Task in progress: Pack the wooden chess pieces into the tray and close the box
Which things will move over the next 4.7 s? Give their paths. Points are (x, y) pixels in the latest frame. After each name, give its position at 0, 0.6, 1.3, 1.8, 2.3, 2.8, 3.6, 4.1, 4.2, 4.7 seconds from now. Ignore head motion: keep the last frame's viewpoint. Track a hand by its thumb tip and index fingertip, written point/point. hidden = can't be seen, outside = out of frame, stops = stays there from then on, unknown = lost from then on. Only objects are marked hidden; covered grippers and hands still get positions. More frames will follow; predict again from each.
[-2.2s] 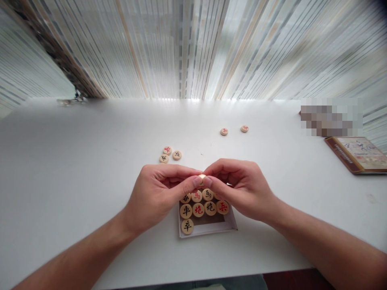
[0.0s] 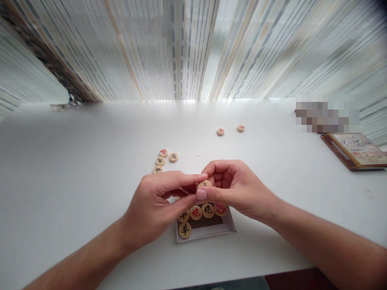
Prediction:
wooden chess piece with black 卒: (204, 187) (201, 185) (205, 188) (204, 188) (203, 186) (200, 185) (196, 176) stops
left hand: (202, 196)/(216, 177) (202, 196)/(212, 174) (202, 198)/(219, 180) (201, 197)/(216, 179) (201, 194)/(214, 178) (204, 191)/(219, 177) (192, 181)/(196, 172) (198, 188)/(199, 171) (198, 189)/(199, 172) (202, 193)/(201, 170)
right hand: (194, 208)/(201, 189) (197, 206)/(202, 187) (197, 213)/(206, 192) (201, 209)/(207, 193) (199, 198)/(205, 190) (198, 193)/(206, 192) (197, 186)/(192, 177) (196, 185)/(197, 178) (198, 179)/(198, 177) (201, 174)/(197, 178)

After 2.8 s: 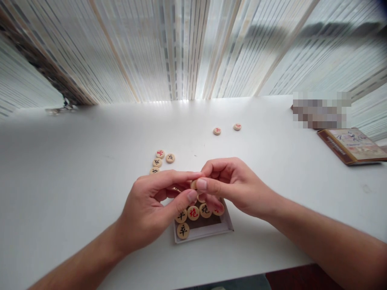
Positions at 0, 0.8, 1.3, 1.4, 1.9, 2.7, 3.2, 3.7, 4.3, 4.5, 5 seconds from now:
wooden chess piece with black 卒: (195, 186) (191, 177) (195, 180) (195, 180) (193, 179) (194, 180) (196, 182) (197, 185) (198, 185) (200, 187) (195, 185)
left hand: (199, 192)/(213, 178) (188, 182)/(191, 173) (194, 189)/(194, 172) (194, 190)/(194, 173) (198, 194)/(196, 171) (196, 186)/(196, 174) (200, 195)/(201, 174) (200, 195)/(202, 177) (201, 200)/(201, 178) (201, 205)/(208, 184) (201, 202)/(196, 179)
right hand: (192, 194)/(202, 193) (193, 187)/(187, 179) (191, 186)/(193, 179) (193, 181)/(193, 178) (195, 175)/(193, 179) (189, 186)/(201, 184) (191, 191)/(196, 182) (191, 198)/(199, 184) (193, 211)/(197, 185) (189, 205)/(201, 192) (195, 188)/(191, 179)

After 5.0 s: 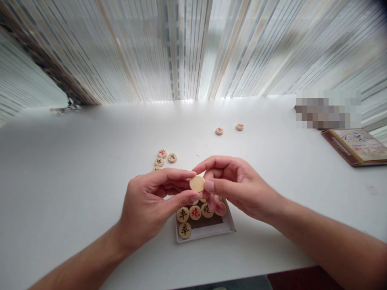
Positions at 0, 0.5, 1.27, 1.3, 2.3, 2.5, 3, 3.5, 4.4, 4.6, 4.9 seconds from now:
wooden chess piece with black 卒: (197, 184) (198, 183) (197, 179) (197, 180) (185, 234) stops
left hand: (204, 201)/(198, 178) (202, 199)/(199, 181) (201, 181)/(206, 174) (200, 181)/(205, 175) (182, 170)/(188, 168) (182, 169)/(188, 168) (182, 168)/(188, 168) (181, 167)/(187, 168) (180, 165)/(186, 165) (179, 165)/(185, 164) (152, 147)/(159, 145)
right hand: (197, 187)/(193, 178) (200, 179)/(193, 174) (198, 186)/(191, 175) (198, 186)/(191, 175) (187, 237)/(182, 233) (185, 237)/(182, 234) (187, 240)/(190, 245) (188, 235)/(186, 240) (202, 245)/(193, 245) (201, 245)/(192, 245) (201, 225)/(190, 226)

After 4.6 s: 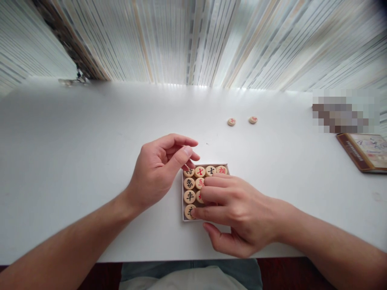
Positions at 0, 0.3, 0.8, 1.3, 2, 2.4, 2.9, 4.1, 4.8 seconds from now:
wooden chess piece with red 兵: (172, 137) (172, 137) (172, 137) (174, 137) (176, 142) (197, 151) (209, 162) (215, 166) (215, 170)
left hand: (193, 147)/(199, 147) (168, 126)/(174, 125) (171, 137)/(167, 133) (176, 139)/(173, 137) (177, 144)/(175, 142) (194, 157)/(196, 149) (208, 171)/(213, 156) (215, 179)/(219, 164) (217, 185)/(224, 176)
right hand: (207, 224)/(197, 224) (210, 205)/(198, 206) (231, 135)/(225, 142) (224, 139)/(217, 147) (223, 141)/(217, 148) (220, 145)/(214, 152) (210, 159)/(209, 170) (206, 190)/(214, 175) (206, 182)/(216, 181)

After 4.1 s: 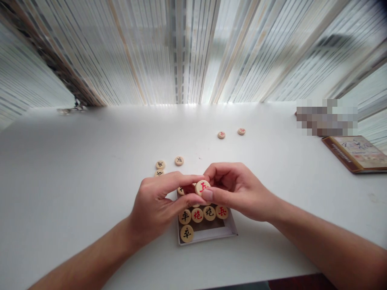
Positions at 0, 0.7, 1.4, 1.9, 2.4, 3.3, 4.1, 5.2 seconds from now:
wooden chess piece with red 兵: (203, 188) (203, 192) (205, 191) (207, 196) (206, 194) (201, 180) (203, 178) (199, 177)
left hand: (207, 199)/(209, 182) (209, 204)/(214, 195) (208, 202)/(217, 190) (211, 212)/(218, 191) (209, 206)/(213, 188) (198, 187)/(202, 178) (196, 186)/(200, 174) (199, 181)/(208, 169)
right hand: (197, 212)/(205, 194) (196, 204)/(208, 200) (196, 209)/(208, 201) (205, 223)/(211, 203) (206, 224)/(208, 199) (200, 205)/(203, 186) (202, 183)/(195, 171) (205, 180)/(197, 178)

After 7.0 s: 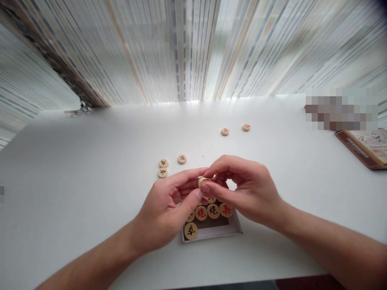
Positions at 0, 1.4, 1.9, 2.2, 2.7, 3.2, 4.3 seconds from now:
wooden chess piece with red 兵: (204, 183) (202, 176) (201, 177) (203, 179) (199, 182) (201, 182) (209, 229)
left hand: (208, 192)/(222, 171) (206, 181)/(209, 162) (207, 182)/(209, 166) (212, 200)/(210, 169) (209, 196)/(204, 179) (207, 193)/(205, 176) (186, 176)/(196, 165)
right hand: (199, 189)/(206, 184) (200, 193)/(200, 172) (203, 188)/(203, 176) (201, 188)/(204, 180) (204, 179)/(201, 181) (199, 196)/(202, 178) (213, 236)/(217, 233)

